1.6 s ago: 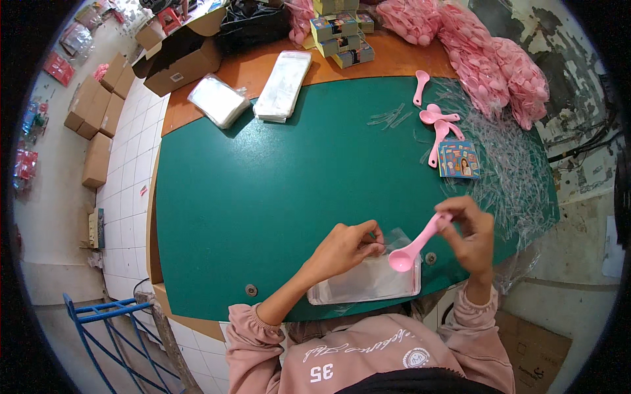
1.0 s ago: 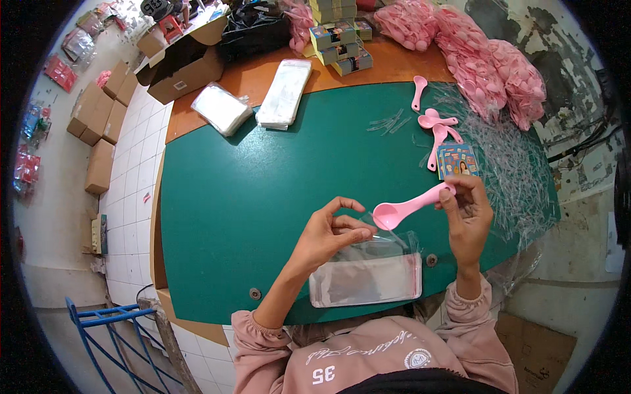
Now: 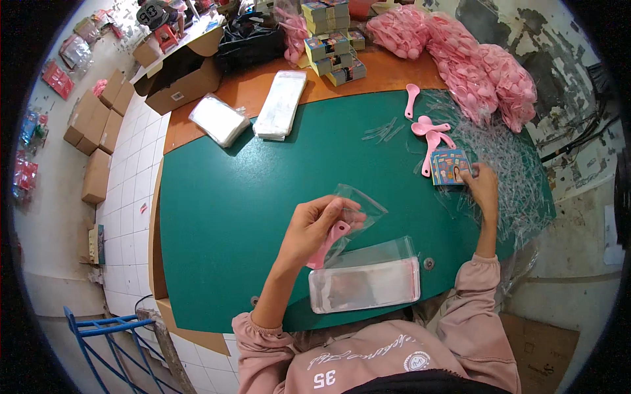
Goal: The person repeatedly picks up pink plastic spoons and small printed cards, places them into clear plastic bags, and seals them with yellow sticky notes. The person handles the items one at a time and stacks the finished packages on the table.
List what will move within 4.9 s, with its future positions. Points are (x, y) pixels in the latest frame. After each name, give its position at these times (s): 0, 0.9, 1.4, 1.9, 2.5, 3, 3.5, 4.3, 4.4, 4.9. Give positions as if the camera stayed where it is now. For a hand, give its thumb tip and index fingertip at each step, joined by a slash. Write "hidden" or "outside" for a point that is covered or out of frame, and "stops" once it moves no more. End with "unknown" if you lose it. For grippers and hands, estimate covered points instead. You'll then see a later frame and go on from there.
pink plastic spoon: (328, 243) (337, 243) (341, 243) (331, 244) (341, 234) (347, 238) (360, 224) (351, 213) (350, 211) (345, 205)
clear plastic bag: (347, 222) (356, 220) (361, 230) (355, 230) (348, 222) (361, 226) (372, 212) (336, 192) (337, 192) (335, 197)
printed card with yellow back: (452, 167) (409, 171) (377, 218) (355, 224) (394, 196) (371, 212) (356, 208) (331, 178) (330, 177) (326, 181)
left hand: (338, 199)/(355, 209) (355, 205)/(365, 212) (358, 213)/(364, 216) (337, 236)/(338, 210) (326, 235)/(334, 223) (334, 237)/(340, 214) (322, 217)/(326, 197) (330, 224)/(321, 203) stops
right hand: (464, 168)/(470, 164) (431, 169)/(433, 162) (400, 211)/(401, 200) (377, 216)/(374, 205) (410, 185)/(406, 177) (382, 213)/(386, 206) (383, 206)/(389, 200) (348, 239)/(348, 229) (345, 236)/(345, 227) (377, 230)/(380, 222)

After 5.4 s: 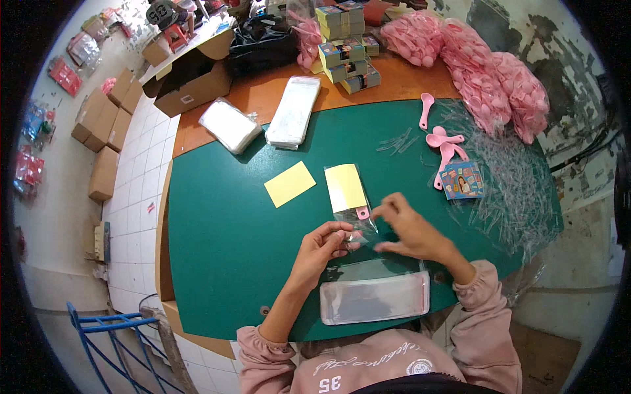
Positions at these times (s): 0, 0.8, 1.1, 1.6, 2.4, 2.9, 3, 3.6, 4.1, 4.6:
pink plastic spoon: (362, 211) (363, 224) (362, 224) hidden hidden hidden hidden hidden hidden hidden
pink plastic spoon: (443, 164) (443, 164) (443, 164) (443, 164) (442, 168) (443, 164) (441, 159) (403, 195) (396, 209) (394, 205)
clear plastic bag: (350, 202) (345, 203) (343, 203) (201, 198) hidden hidden hidden hidden hidden hidden
clear plastic bag: (377, 268) (377, 268) (377, 268) (377, 268) (377, 268) (382, 256) (380, 252) (363, 257) (363, 251) (363, 246)
printed card with yellow back: (345, 187) (344, 199) (341, 198) (197, 195) hidden hidden hidden hidden hidden hidden
left hand: (342, 232)/(350, 228) (342, 230)/(334, 227) (339, 227)/(331, 225) (199, 219)/(190, 206) (366, 248)/(365, 236) (374, 244)/(373, 236) (374, 238)/(369, 236) (370, 236)/(367, 218) (361, 227)/(360, 211) (359, 218)/(362, 208)
right hand: (384, 237)/(383, 208) (366, 218)/(372, 216) (366, 218)/(363, 205) (449, 160)/(442, 152) (445, 161)/(439, 157) (447, 153)/(438, 152) (446, 151)/(437, 149) (413, 179)/(411, 163) (410, 188)/(403, 177) (408, 181)/(406, 171)

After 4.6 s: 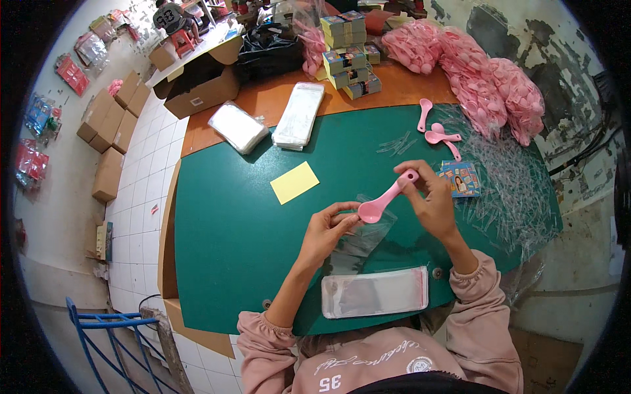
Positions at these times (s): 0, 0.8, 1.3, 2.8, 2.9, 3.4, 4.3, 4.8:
pink plastic spoon: (386, 198) (382, 194) (366, 211) (297, 230) (298, 232) (318, 242) (322, 242) (329, 251)
clear plastic bag: (359, 239) (351, 236) (356, 234) (294, 221) (296, 223) (323, 226) (324, 220) (345, 233)
printed card with yellow back: (295, 183) (295, 183) (295, 183) (317, 178) (317, 182) (370, 217) (360, 193) (353, 223)
left hand: (356, 216)/(359, 207) (349, 212)/(350, 204) (354, 216)/(357, 217) (290, 196)/(294, 188) (292, 197)/(295, 188) (330, 210)/(328, 198) (332, 207)/(330, 200) (354, 224)/(349, 196)
right hand: (401, 179)/(399, 170) (395, 178)/(394, 167) (373, 190)/(374, 180) (321, 189)/(324, 175) (326, 188)/(326, 177) (357, 191)/(350, 198) (372, 178)/(372, 170) (366, 219)/(366, 207)

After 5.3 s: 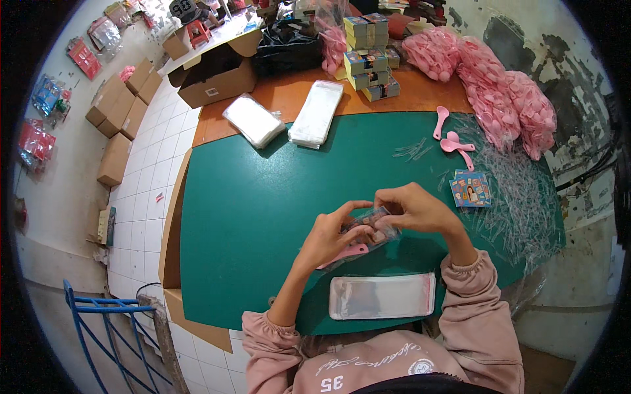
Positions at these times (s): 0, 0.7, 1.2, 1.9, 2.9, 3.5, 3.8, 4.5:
pink plastic spoon: (343, 255) (365, 229) (386, 217) hidden (378, 231) (373, 240) (374, 242) (375, 215)
clear plastic bag: (360, 237) (382, 219) (397, 210) (374, 207) (370, 223) (366, 227) (367, 227) (369, 205)
printed card with yellow back: (370, 229) (382, 215) (383, 205) (373, 194) (366, 204) (367, 213) (367, 215) (368, 188)
left hand: (369, 229)/(365, 201) (343, 229)/(343, 205) (348, 218)/(342, 196) (361, 238)/(357, 216) (360, 232)/(347, 203) (347, 250)/(336, 219) (348, 250)/(338, 220) (357, 225)/(356, 203)
right hand: (379, 226)/(384, 213) (396, 217)/(402, 214) (402, 204)/(405, 200) (373, 254)/(374, 243) (409, 268)/(416, 260) (362, 281)/(362, 268) (354, 278)/(356, 269) (497, 178)/(497, 170)

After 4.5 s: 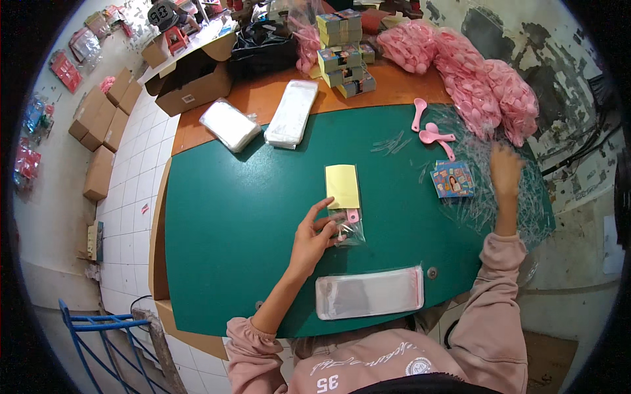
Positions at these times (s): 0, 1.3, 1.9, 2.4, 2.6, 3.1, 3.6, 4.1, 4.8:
pink plastic spoon: (352, 214) (357, 229) (357, 227) (353, 231) (342, 236) hidden hidden hidden hidden
pink plastic spoon: (437, 137) (437, 137) (437, 137) (437, 137) (437, 137) (428, 138) (459, 118) (427, 219) (412, 243)
clear plastic bag: (344, 204) (342, 209) (339, 208) (334, 214) (324, 218) (158, 236) hidden hidden hidden
clear plastic bag: hidden hidden hidden hidden hidden hidden (378, 292) (374, 286) (365, 279)
printed card with yellow back: (342, 187) (340, 202) (338, 202) (332, 208) (322, 213) (159, 235) hidden hidden hidden
left hand: (334, 225)/(331, 203) (340, 241)/(335, 236) (334, 230)/(327, 230) (324, 221)/(309, 209) (306, 222)/(292, 207) (149, 241)/(144, 241) (383, 275)/(380, 262) (377, 268)/(378, 262) (372, 258)/(364, 243)
right hand: (475, 166)/(475, 158) (361, 226)/(363, 226) (360, 221)/(361, 215) (357, 224)/(351, 207) (357, 225)/(351, 210) (434, 140)/(437, 134) (462, 120)/(462, 116) (447, 211)/(447, 199) (435, 230)/(442, 219)

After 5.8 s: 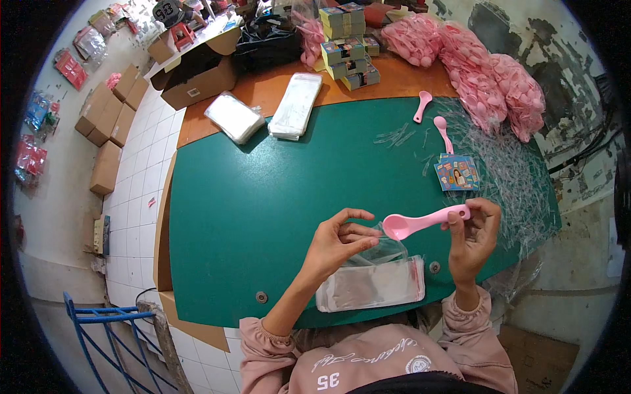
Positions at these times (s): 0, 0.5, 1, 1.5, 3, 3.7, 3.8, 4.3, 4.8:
pink plastic spoon: (425, 221) (399, 233) (352, 245) (349, 245) (365, 176) (360, 188) (360, 190) (357, 197) (353, 194)
clear plastic bag: (373, 254) (380, 244) (369, 224) (369, 223) (375, 178) (352, 172) (349, 177) (350, 184) (346, 189)
printed card with yellow back: (457, 174) (457, 174) (456, 175) (448, 172) (358, 166) (350, 159) (348, 167) (348, 171) (341, 170)
left hand: (374, 239)/(371, 218) (381, 238)/(385, 243) (360, 206)/(377, 211) (362, 209)/(376, 220) (326, 200)/(324, 186) (329, 200)/(330, 189) (333, 202)/(332, 190) (337, 207)/(335, 191) (341, 209)/(345, 200)
right hand: (450, 212)/(466, 200) (420, 220)/(430, 207) (458, 172)/(466, 161) (464, 168)/(465, 159) (378, 190)/(378, 176) (347, 219)/(350, 210) (345, 225)/(348, 216) (377, 222)/(381, 215) (404, 188)/(395, 176)

